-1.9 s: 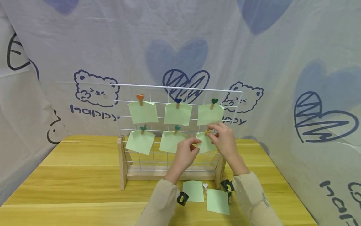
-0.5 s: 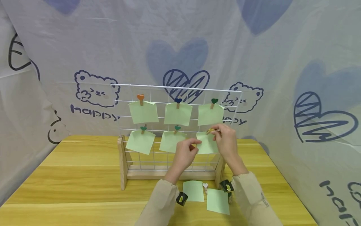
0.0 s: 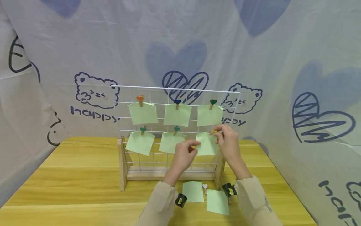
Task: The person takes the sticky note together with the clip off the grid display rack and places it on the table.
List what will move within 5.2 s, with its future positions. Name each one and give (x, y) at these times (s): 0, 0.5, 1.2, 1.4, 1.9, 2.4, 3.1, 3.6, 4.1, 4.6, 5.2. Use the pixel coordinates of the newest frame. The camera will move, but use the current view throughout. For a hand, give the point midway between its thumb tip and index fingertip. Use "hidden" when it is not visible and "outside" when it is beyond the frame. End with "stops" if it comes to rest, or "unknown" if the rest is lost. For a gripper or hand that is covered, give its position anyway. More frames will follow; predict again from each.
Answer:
light green sticky note: (207, 144) (208, 145) (204, 147) (203, 148) (202, 153) (199, 156) (195, 161) (191, 165) (185, 171) (180, 175) (174, 177)
yellow heart wooden clip: (214, 132) (215, 134) (213, 137) (212, 139) (212, 144) (212, 149) (209, 156) (206, 162) (200, 167) (196, 173) (192, 177)
left hand: (197, 145) (197, 146) (194, 148) (193, 150) (192, 155) (190, 158) (185, 163) (181, 166) (175, 173) (170, 176) (165, 178)
right hand: (212, 131) (213, 132) (211, 134) (210, 136) (209, 140) (208, 145) (205, 152) (202, 157) (197, 163) (193, 166) (189, 171)

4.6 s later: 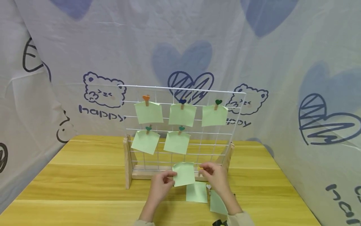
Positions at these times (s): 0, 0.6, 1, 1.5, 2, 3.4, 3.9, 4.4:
light green sticky note: (184, 174) (178, 176) (174, 179) (170, 180) (168, 183) (171, 189) stops
yellow heart wooden clip: (200, 173) (196, 176) (192, 178) (185, 180) (182, 181) (183, 190) stops
left hand: (174, 175) (170, 177) (166, 179) (163, 181) (161, 183) (163, 187) (164, 186) (164, 184)
right hand: (197, 166) (193, 171) (190, 172) (185, 174) (182, 175) (182, 184) stops

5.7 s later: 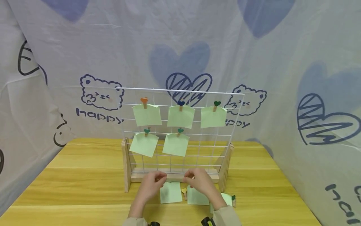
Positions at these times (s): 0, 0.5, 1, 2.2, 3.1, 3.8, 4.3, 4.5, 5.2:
left hand: (167, 174) (170, 169) (171, 163) (168, 147) stops
right hand: (182, 175) (183, 164) (183, 153) (182, 134) (179, 130) stops

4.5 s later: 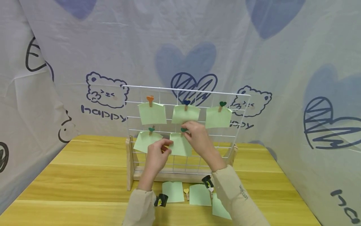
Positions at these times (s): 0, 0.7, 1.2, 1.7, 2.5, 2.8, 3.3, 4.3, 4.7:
light green sticky note: (180, 144) (180, 145) (180, 144) (180, 145) (180, 146) (179, 146) (177, 149) (172, 154) (170, 156)
teal heart wooden clip: (183, 131) (183, 132) (184, 132) (184, 133) (186, 132) (187, 132) (187, 135) (185, 143) (184, 146)
left hand: (171, 144) (171, 144) (171, 144) (170, 144) (170, 146) (169, 147) (167, 149) (163, 155) (160, 157)
right hand: (181, 129) (182, 131) (182, 131) (182, 131) (186, 129) (186, 130) (186, 134) (184, 141) (184, 144)

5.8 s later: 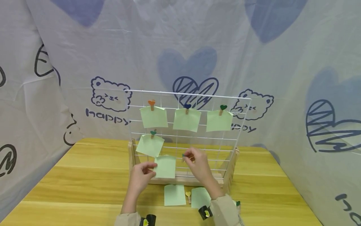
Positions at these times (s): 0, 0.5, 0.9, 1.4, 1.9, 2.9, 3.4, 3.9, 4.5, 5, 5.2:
light green sticky note: (165, 167) (162, 172) (159, 174) (152, 178) (150, 182) (146, 188) (146, 191) (148, 193) stops
teal heart wooden clip: (183, 158) (182, 163) (178, 166) (171, 173) (164, 179) (160, 187) (161, 190) (161, 192) stops
left hand: (156, 166) (154, 171) (151, 173) (145, 176) (142, 180) (139, 187) (140, 189) (139, 192) (139, 191) (141, 186) (142, 183)
right hand: (182, 154) (180, 158) (177, 162) (170, 168) (164, 173) (160, 182) (160, 185) stops

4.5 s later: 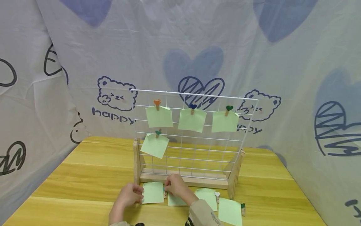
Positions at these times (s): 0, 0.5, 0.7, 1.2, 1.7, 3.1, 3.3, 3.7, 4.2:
left hand: (143, 190) (146, 185) (147, 182) (149, 175) (150, 170) (151, 146) (149, 142) stops
right hand: (165, 185) (167, 185) (167, 183) (167, 178) (166, 173) (162, 143) (160, 139) (159, 133) (157, 132)

